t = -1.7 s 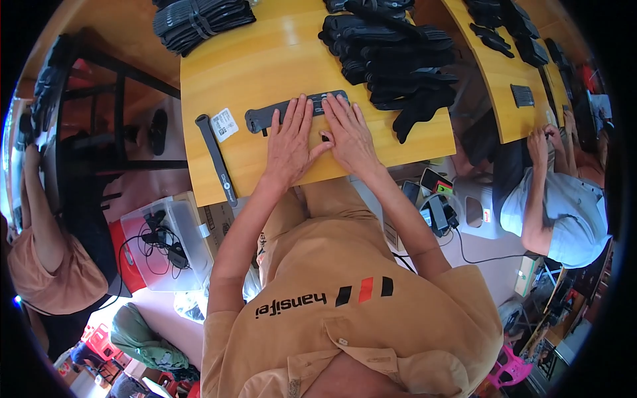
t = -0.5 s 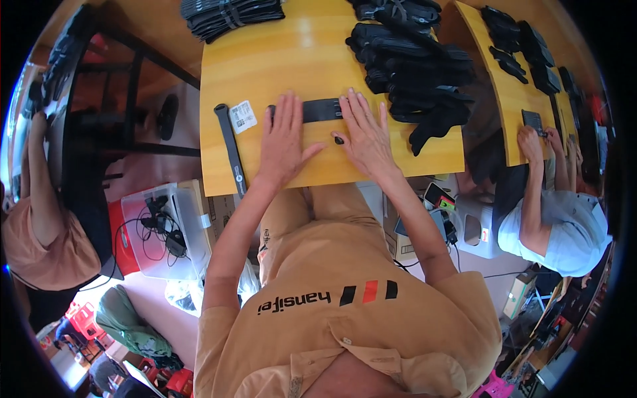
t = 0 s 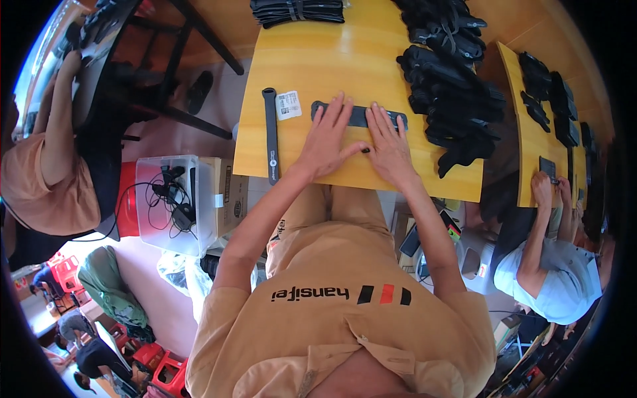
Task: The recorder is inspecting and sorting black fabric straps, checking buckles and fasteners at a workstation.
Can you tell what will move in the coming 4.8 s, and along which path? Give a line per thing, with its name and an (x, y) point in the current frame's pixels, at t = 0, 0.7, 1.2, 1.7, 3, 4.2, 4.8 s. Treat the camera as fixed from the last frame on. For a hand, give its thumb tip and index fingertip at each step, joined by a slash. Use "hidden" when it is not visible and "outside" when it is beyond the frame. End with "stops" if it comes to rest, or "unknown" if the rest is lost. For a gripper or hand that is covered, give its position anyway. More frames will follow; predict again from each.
stack of black fabric straps: (272, 135) (277, 134) (283, 147) (291, 141) (291, 141) (324, 170) (333, 173)
left hand: (359, 141)/(345, 101) (247, 187)/(260, 184) (304, 178)/(314, 169) (324, 185)/(322, 167) (330, 185)/(323, 166) (326, 220)/(335, 204) (333, 220)/(331, 219)
right hand: (364, 143)/(371, 110) (282, 180)/(267, 163) (331, 203)/(329, 188) (338, 201)/(337, 193) (339, 194)/(338, 189) (332, 230)/(338, 226) (336, 226)/(334, 231)

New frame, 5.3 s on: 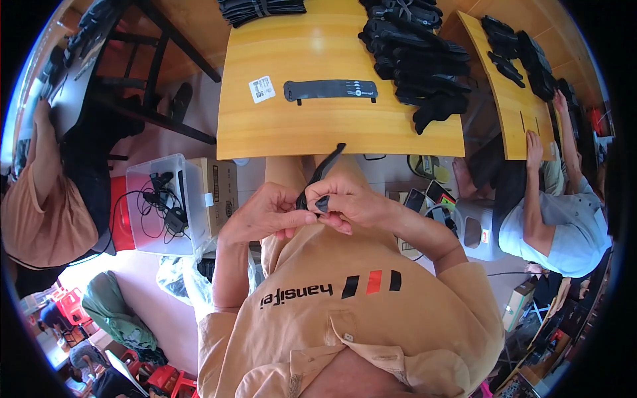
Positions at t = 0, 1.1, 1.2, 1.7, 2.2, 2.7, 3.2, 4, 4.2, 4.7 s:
stack of black fabric straps: (318, 173) (315, 189) (315, 191) (141, 191) (216, 116) (245, 114) stops
single black strap with white logo: hidden hidden hidden (444, 128) (394, 157) (393, 164) (340, 156) (333, 110) (329, 106) (330, 105)
left hand: (314, 211)/(302, 224) (311, 166)/(311, 192) (310, 178)/(308, 202) (113, 220)/(118, 239) (215, 146)/(232, 148) (241, 145)/(249, 165) (327, 162)/(325, 166) (291, 111)/(292, 113) (288, 108)/(288, 112) (288, 106)/(285, 108)
right hand: (318, 206)/(319, 218) (320, 171)/(324, 184) (325, 179)/(328, 192) (476, 121)/(475, 137) (425, 156)/(423, 161) (435, 162)/(433, 154) (377, 145)/(371, 132) (381, 110)/(379, 107) (378, 108)/(376, 104) (382, 111)/(381, 100)

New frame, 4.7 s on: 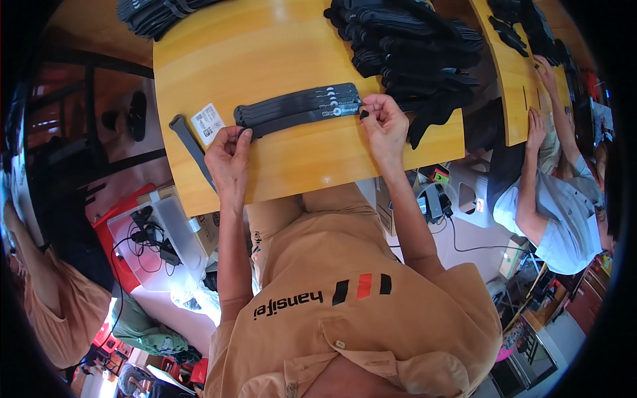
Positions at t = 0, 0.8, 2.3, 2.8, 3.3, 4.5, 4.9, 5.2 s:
left hand: (247, 131)/(244, 132) (247, 129)/(244, 131) (245, 125)/(240, 128) (245, 123)/(238, 128) (246, 123)/(232, 123) unknown
right hand: (365, 112)/(364, 100) (362, 108)/(365, 101) (360, 107)/(363, 101) (358, 106)/(362, 101) (361, 104)/(363, 98) (325, 132)/(332, 92) (320, 137)/(316, 99) (321, 150)/(319, 120)

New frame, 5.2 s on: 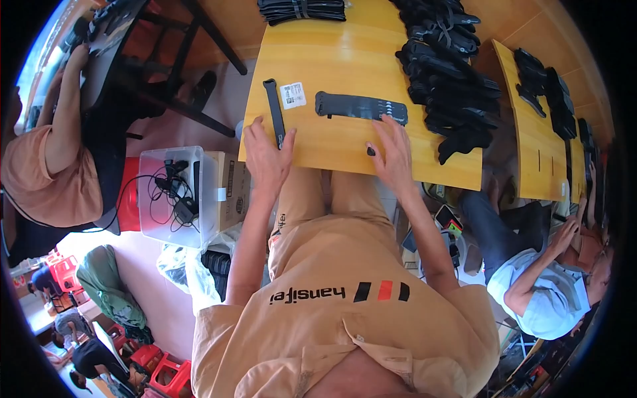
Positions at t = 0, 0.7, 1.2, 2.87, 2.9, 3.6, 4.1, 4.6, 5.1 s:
stack of black fabric straps: (276, 114) (280, 138) (286, 135) (292, 128) (292, 128) (283, 147) (274, 144) (274, 139) (282, 143)
left hand: (297, 134)/(268, 115) (300, 157)/(297, 155) (317, 170)/(319, 158) (330, 173)/(326, 157) (329, 173)/(327, 157) (315, 174)/(312, 179) (299, 176)/(300, 187) stops
right hand: (370, 146)/(376, 121) (313, 194)/(307, 177) (337, 183)/(332, 173) (345, 178)/(342, 175) (345, 179)/(342, 175) (330, 177)/(329, 173) (306, 178)/(308, 176) (309, 172)/(310, 169) (310, 173)/(308, 169)

